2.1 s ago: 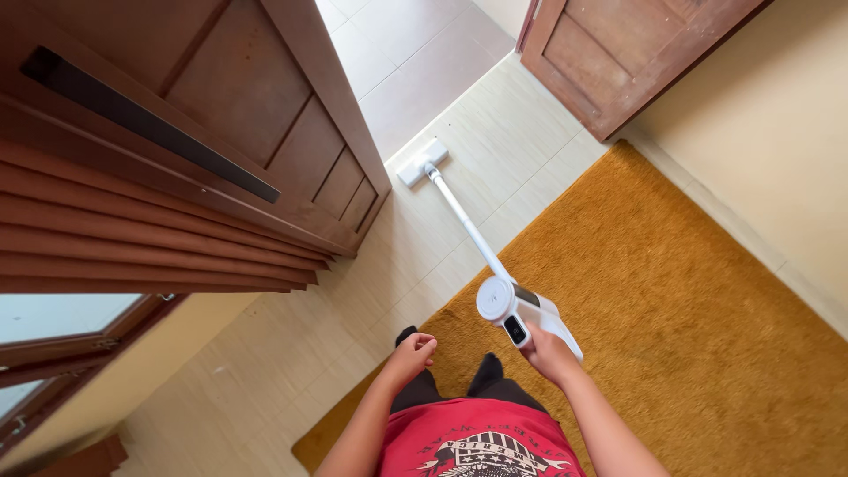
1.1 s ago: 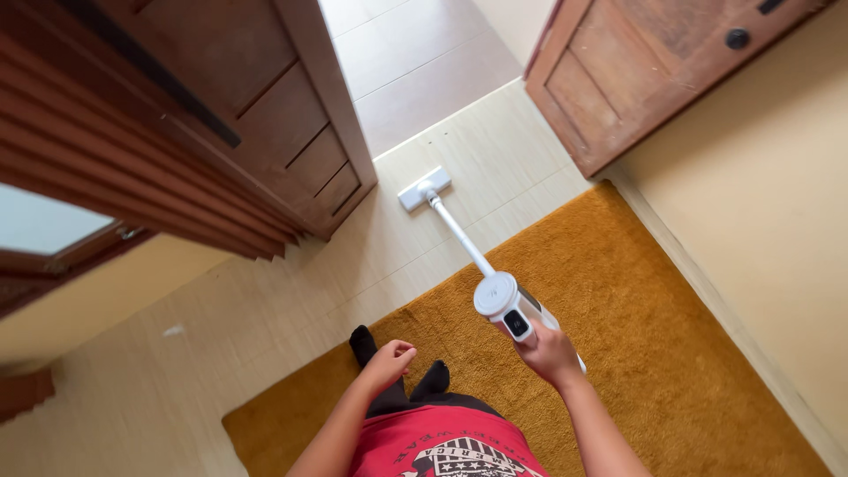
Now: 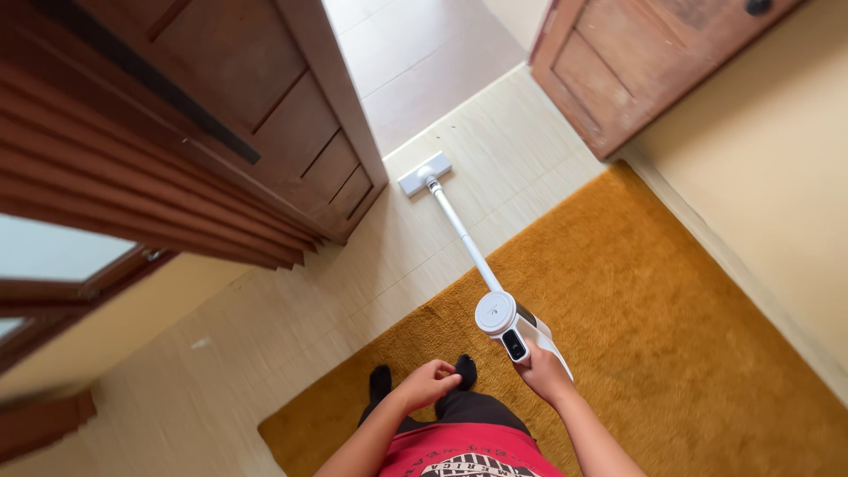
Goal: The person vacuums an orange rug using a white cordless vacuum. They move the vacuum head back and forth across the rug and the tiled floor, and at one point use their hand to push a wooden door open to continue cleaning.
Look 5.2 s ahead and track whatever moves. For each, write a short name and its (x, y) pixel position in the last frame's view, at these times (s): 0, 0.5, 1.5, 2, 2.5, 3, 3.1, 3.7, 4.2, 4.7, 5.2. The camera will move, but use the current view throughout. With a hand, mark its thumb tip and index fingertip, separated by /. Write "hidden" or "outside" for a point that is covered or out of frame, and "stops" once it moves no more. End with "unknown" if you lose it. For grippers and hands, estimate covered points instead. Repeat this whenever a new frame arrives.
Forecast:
white cordless stick vacuum: (497, 299) (421, 372) (375, 293) (347, 298) (284, 320) (347, 322) (364, 315) (456, 254) (410, 274) (294, 311) (303, 315)
left hand: (459, 378)/(453, 372) (415, 455)/(423, 445) (357, 338)/(346, 339) (321, 339)/(312, 343) (242, 370)/(242, 363) (316, 370)/(300, 373) (336, 363)/(321, 366) (432, 296)/(418, 300) (383, 317)/(371, 320) (251, 358)/(240, 358) (265, 367)/(254, 365)
right hand: (515, 360)/(520, 350) (410, 455)/(433, 421) outside/(417, 465) (377, 465)/(406, 443) (375, 434)/(403, 409) (408, 446)/(433, 423) (417, 444)/(442, 422) (490, 400)/(513, 383) (451, 400)/(475, 385) (358, 407)/(384, 388) (366, 399)/(391, 382)

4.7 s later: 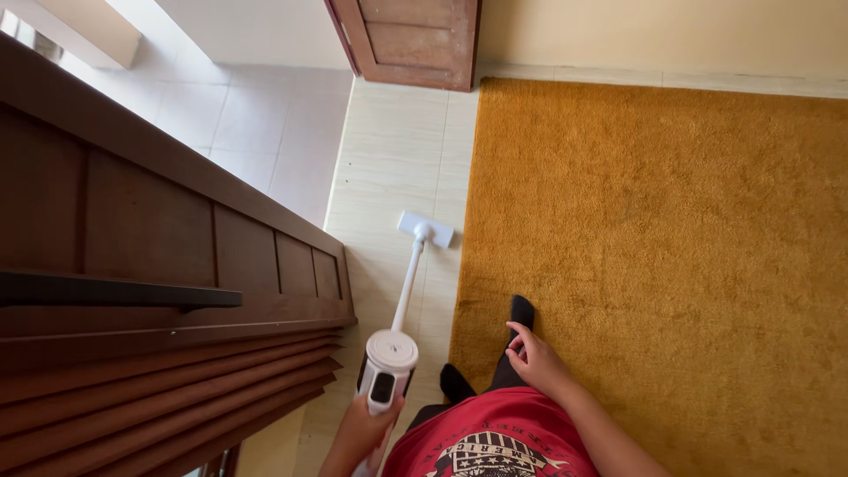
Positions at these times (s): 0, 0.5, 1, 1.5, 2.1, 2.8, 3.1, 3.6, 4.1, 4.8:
white cordless stick vacuum: (394, 339) (405, 327) (441, 235) (445, 212) (409, 306) (409, 308) (430, 244) (454, 170) (462, 133) (453, 88)
left hand: (401, 401)/(393, 413) (420, 388)/(410, 399) (456, 282)/(450, 296) (461, 254)/(456, 266) (418, 358)/(412, 371) (418, 362)/(413, 373) (440, 292)/(434, 301) (469, 212)/(463, 221) (477, 168)/(473, 184) (468, 123)/(464, 135)
right hand: (508, 353)/(509, 324) (507, 339)/(509, 313) (549, 312)/(551, 290) (555, 282)/(559, 261) (502, 360)/(501, 335) (504, 357)/(503, 338) (526, 328)/(525, 313) (566, 257)/(563, 247) (564, 234)/(562, 226) (547, 209)/(547, 204)

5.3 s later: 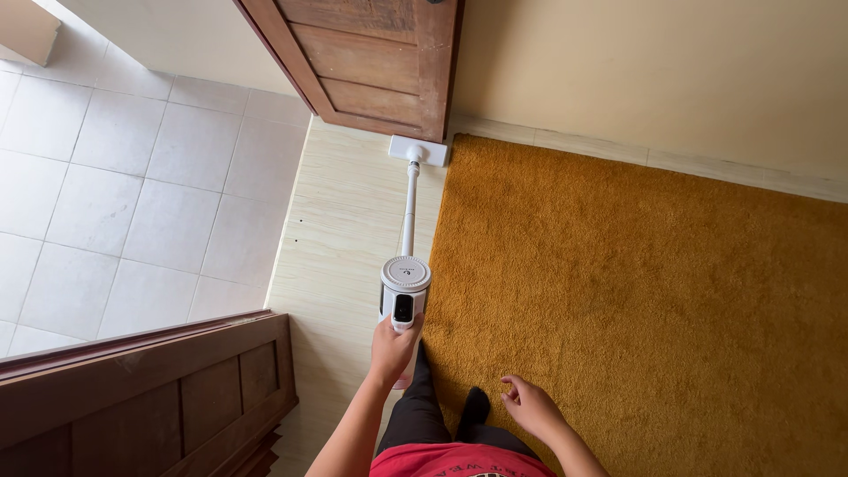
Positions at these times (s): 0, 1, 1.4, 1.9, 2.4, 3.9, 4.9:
white cordless stick vacuum: (405, 264) (414, 257) (410, 290) (402, 370) (408, 355) (432, 274) (440, 392)
left hand: (420, 315)/(416, 323) (430, 306)/(423, 320) (423, 341)/(417, 353) (417, 431)/(412, 439) (424, 413)/(418, 427) (454, 318)/(449, 329) outside/(486, 457)
right hand: (501, 398)/(504, 382) (514, 411)/(515, 393) (524, 422)/(525, 403) (532, 427)/(530, 410) (528, 418)/(525, 399) (501, 414)/(499, 393) outside/(461, 431)

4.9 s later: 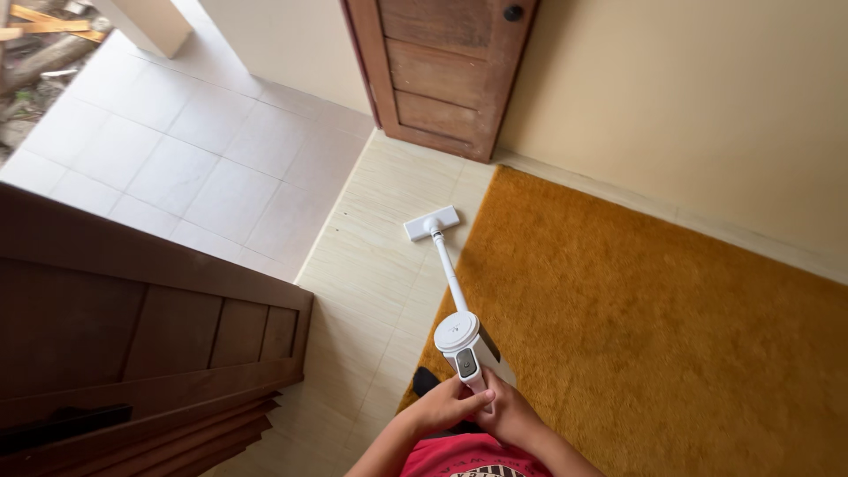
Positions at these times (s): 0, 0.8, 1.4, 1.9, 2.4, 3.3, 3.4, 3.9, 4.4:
white cordless stick vacuum: (460, 321) (507, 268) (626, 270) (574, 258) (475, 269) (539, 290) (556, 291) (564, 300) (469, 285)
left hand: (492, 395)/(490, 388) (455, 357)/(452, 358) (571, 369)/(562, 373) (540, 388)/(533, 390) (491, 398)/(485, 399) (519, 379)/(512, 382) (528, 375)/(520, 378) (550, 381)/(540, 383) (501, 430)/(496, 433)
right hand: (469, 409)/(471, 365) (533, 319)/(538, 306) (687, 313)/(676, 299) (627, 289)/(627, 282) (523, 294)/(521, 288) (594, 316)/(595, 307) (613, 318)/(615, 309) (623, 330)/(625, 323) (513, 308)/(517, 300)

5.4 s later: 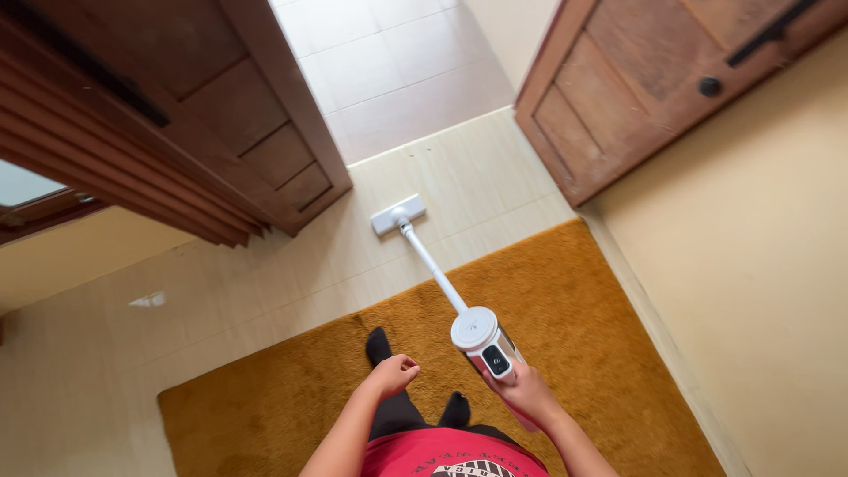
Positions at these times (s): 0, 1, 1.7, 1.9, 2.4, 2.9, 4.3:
white cordless stick vacuum: (470, 318) (471, 336) (400, 245) (405, 255) (431, 312) (476, 370) (445, 211)
left hand: (419, 369)/(413, 366) (404, 402)/(398, 398) (351, 387)/(348, 385) (362, 381)/(362, 382) (453, 384)/(451, 377) (501, 440)/(499, 423) (457, 250)/(452, 259)
right hand: (484, 374)/(491, 369) (483, 397)/(493, 392) (404, 291)/(416, 289) (409, 305)/(419, 301) (448, 389)/(449, 357) outside/(504, 415) (518, 362)/(513, 347)

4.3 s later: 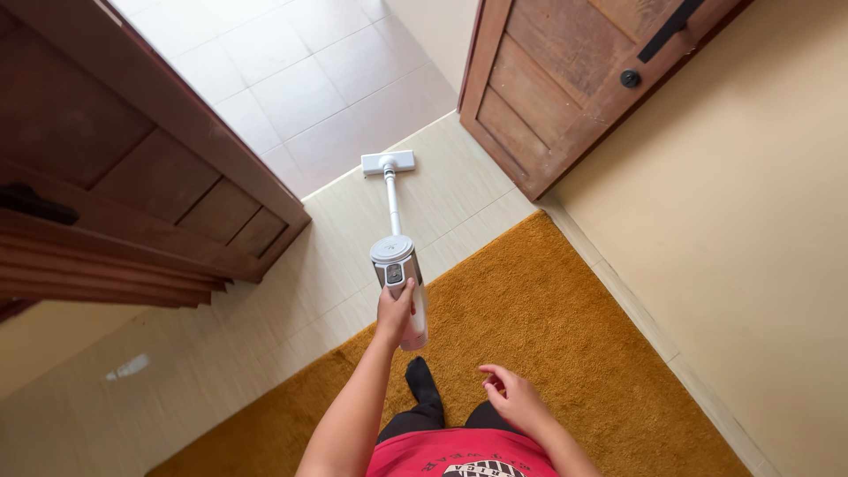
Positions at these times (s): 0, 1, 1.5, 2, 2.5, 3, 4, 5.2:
white cordless stick vacuum: (394, 242) (375, 395) (445, 372) (489, 315) (479, 303) (410, 342) (514, 255) (476, 331)
left hand: (411, 280)/(409, 288) (390, 451)/(378, 459) (460, 427)/(451, 423) (494, 364)/(486, 360) (480, 351)/(479, 343) (408, 396)/(403, 392) (519, 302)/(513, 299) (492, 388)/(483, 384)
right hand: (487, 384)/(482, 369) (551, 407)/(544, 391) (621, 434)/(612, 417) (607, 434)/(600, 418) (557, 415)/(553, 397) (529, 396)/(526, 379) (570, 329)/(564, 317) (499, 397)/(490, 383)

